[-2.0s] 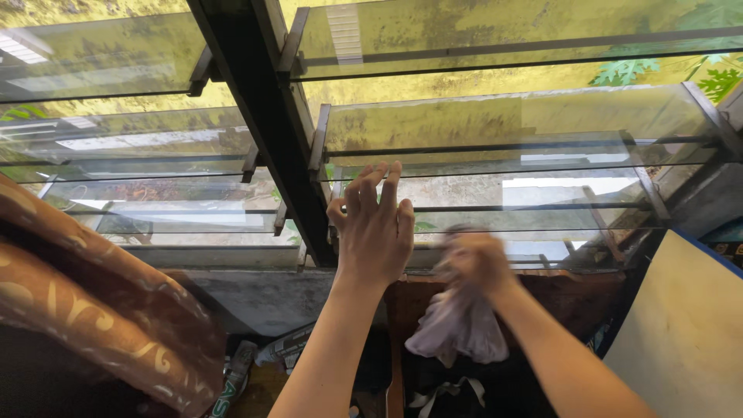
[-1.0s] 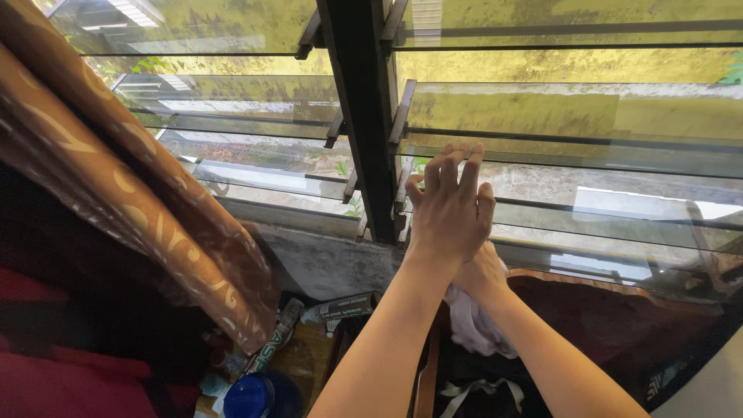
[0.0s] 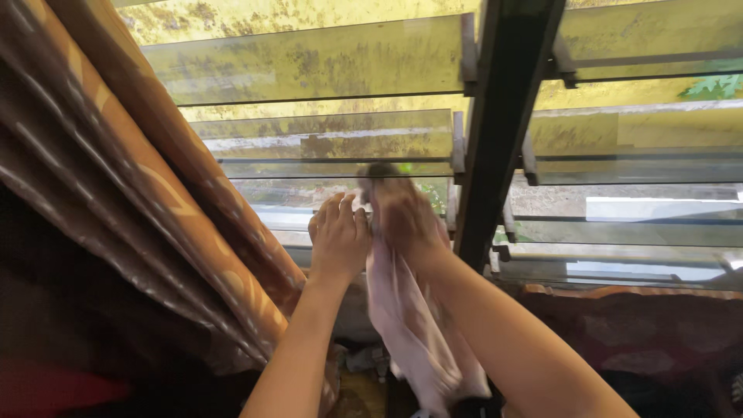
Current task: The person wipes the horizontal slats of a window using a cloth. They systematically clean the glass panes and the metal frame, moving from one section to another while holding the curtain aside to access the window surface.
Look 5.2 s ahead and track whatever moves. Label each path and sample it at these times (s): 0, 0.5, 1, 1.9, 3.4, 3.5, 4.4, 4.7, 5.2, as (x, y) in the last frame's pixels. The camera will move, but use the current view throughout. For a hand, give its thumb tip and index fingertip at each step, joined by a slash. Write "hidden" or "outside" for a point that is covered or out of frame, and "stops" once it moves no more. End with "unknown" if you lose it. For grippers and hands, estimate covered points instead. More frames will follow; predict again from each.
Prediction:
pale pink cloth: (412, 308) (387, 256) (389, 260) (389, 260) (388, 245) (372, 253) (384, 242) (394, 240) (398, 253)
left hand: (361, 215)/(351, 194) (349, 220)/(339, 197) (344, 205)/(332, 195) (350, 204)/(347, 204) (357, 190)/(354, 193) (353, 188)/(351, 190) (356, 197)/(354, 198) (354, 200)/(353, 200) (357, 205)/(355, 207)
right hand: (387, 202)/(389, 196) (377, 176)/(384, 177) (391, 182)/(399, 187) (383, 180)/(390, 182) (376, 183)/(380, 178) (361, 208)/(355, 187) (371, 201)/(372, 189) (378, 183)/(383, 177) (389, 183)/(395, 184)

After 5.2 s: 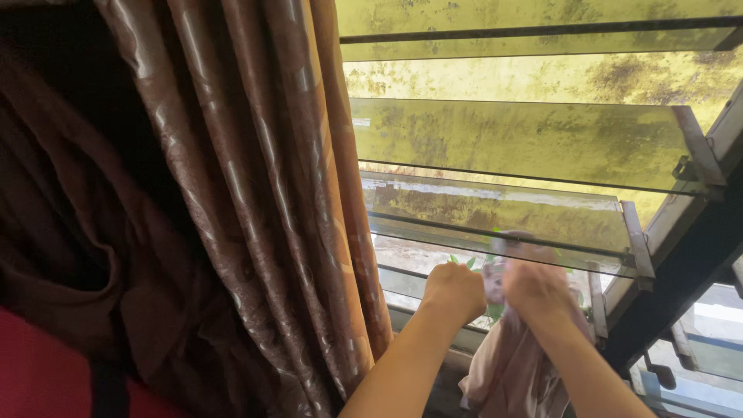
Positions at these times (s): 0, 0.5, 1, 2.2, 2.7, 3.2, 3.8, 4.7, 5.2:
pale pink cloth: (513, 354) (508, 364) (498, 371) (447, 353) (452, 356) (457, 369) (459, 356) (394, 342) (396, 340)
brown and orange patterned curtain: (261, 203) (261, 203) (250, 187) (247, 198) (248, 193) (245, 194) (251, 200) (224, 199) (221, 204)
left hand: (474, 294)/(467, 294) (469, 296)/(463, 297) (429, 282)/(422, 291) (400, 294)/(390, 299) (405, 293)/(393, 297) (404, 294)/(394, 300) (403, 293)/(395, 298) (337, 285)/(331, 293) (337, 280)/(327, 291)
right hand: (506, 275)/(510, 275) (484, 291)/(485, 283) (472, 304)/(472, 291) (418, 281)/(420, 276) (430, 285)/(429, 277) (427, 299)/(426, 294) (430, 278)/(429, 274) (368, 270)/(364, 266) (359, 277)/(354, 270)

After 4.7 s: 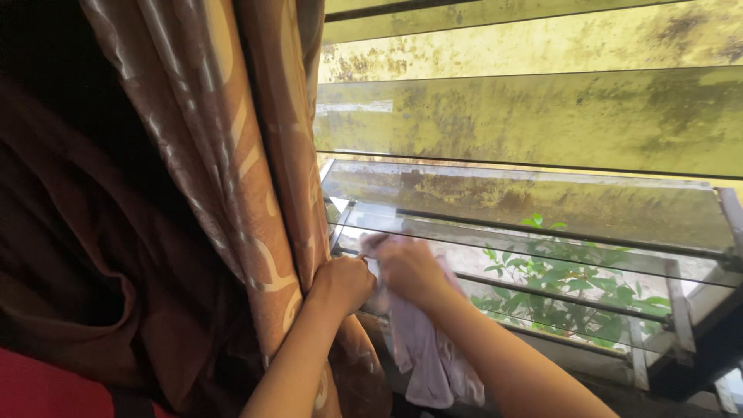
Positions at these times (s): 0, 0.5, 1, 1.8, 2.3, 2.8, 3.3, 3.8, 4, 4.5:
pale pink cloth: (420, 337) (423, 334) (412, 314) (424, 339) (508, 351) (551, 360) (552, 373) (567, 374) (588, 358) (602, 324)
brown and orange patterned curtain: (244, 192) (241, 198) (248, 205) (231, 196) (240, 193) (286, 188) (291, 195) (283, 194) (280, 205) (259, 194)
left hand: (362, 276)/(356, 284) (361, 272)/(352, 282) (356, 278)/(346, 288) (347, 275)/(339, 280) (354, 269)/(347, 274) (423, 271)/(421, 266) (425, 269)/(412, 277) (451, 275)/(439, 282) (515, 242)/(511, 237) (519, 220)/(518, 199)
right hand: (393, 261)/(389, 257) (384, 269)/(378, 261) (366, 252)/(357, 239) (396, 289)/(396, 280) (495, 273)/(497, 271) (533, 277)/(541, 272) (538, 294)/(544, 289) (575, 298)/(588, 288) (603, 216)/(619, 213) (576, 206)/(589, 208)

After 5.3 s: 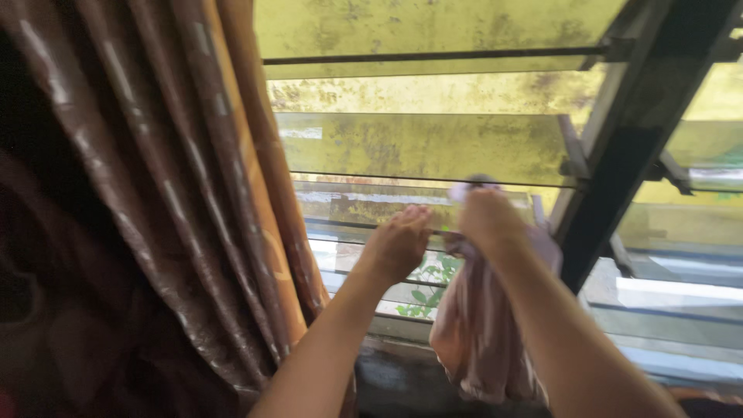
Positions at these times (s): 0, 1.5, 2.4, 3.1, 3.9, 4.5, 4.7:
pale pink cloth: (485, 308) (432, 318) (434, 316) (427, 312) (456, 305) (456, 306) (410, 294)
brown and orange patterned curtain: (192, 203) (205, 194) (205, 210) (202, 216) stops
left hand: (430, 231)/(429, 214) (374, 295)/(357, 214) (370, 290)/(329, 203) (364, 287)/(323, 203) stops
right hand: (461, 213)/(466, 215) (418, 234)/(425, 240) (398, 225)/(401, 228) (391, 231)/(383, 225) (414, 226)/(401, 215) (400, 222)/(393, 219) (367, 224)/(357, 212)

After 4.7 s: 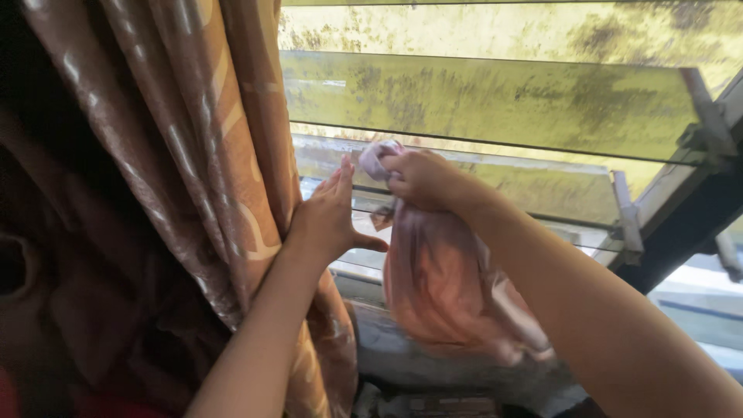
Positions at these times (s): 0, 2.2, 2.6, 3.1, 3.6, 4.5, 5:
pale pink cloth: (443, 267) (479, 266) (511, 289) (450, 268) (421, 265) (502, 285) (515, 317)
brown and orange patterned curtain: (203, 174) (213, 161) (205, 161) (212, 155) (214, 174) (208, 168) (204, 151)
left hand: (389, 259)/(343, 158) (411, 250)/(349, 156) (403, 254)/(342, 156) (376, 253)/(314, 161) (367, 253)/(304, 160) (374, 249)/(303, 155) (355, 204)/(308, 161)
right hand: (398, 187)/(386, 171) (421, 194)/(415, 185) (513, 204)/(498, 185) (445, 188)/(442, 191) (385, 197)/(370, 191) (489, 190)/(490, 183) (481, 219)/(474, 211)

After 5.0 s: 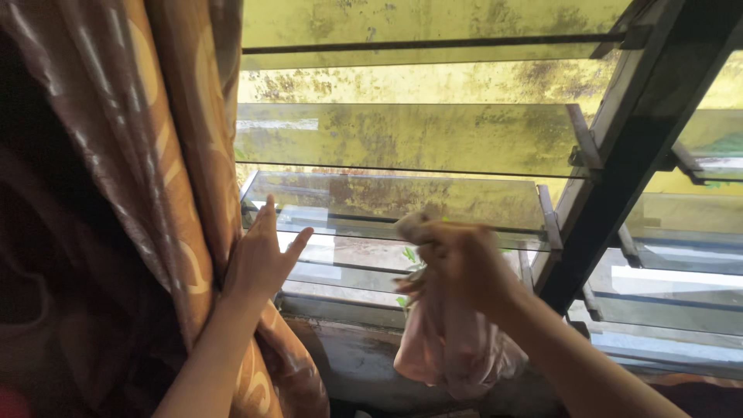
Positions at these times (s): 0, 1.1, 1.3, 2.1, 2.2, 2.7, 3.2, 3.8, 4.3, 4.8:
pale pink cloth: (450, 325) (485, 282) (487, 336) (542, 321) (573, 335) (734, 403) outside outside outside hidden
brown and orange patterned curtain: (163, 192) (217, 191) (224, 267) (224, 267) (224, 267) (224, 267) (224, 267) (224, 267) hidden hidden
left hand: (312, 230)/(267, 193) (372, 190)/(332, 142) (413, 208)/(384, 162) (558, 304)/(539, 251) (588, 305)/(576, 254) (735, 357)/(704, 304) outside/(723, 295) outside outside unknown
right hand: (417, 239)/(412, 232) (446, 178)/(455, 169) (495, 231)/(496, 217) (562, 263)/(542, 242) (593, 281)/(575, 248) outside outside outside outside unknown

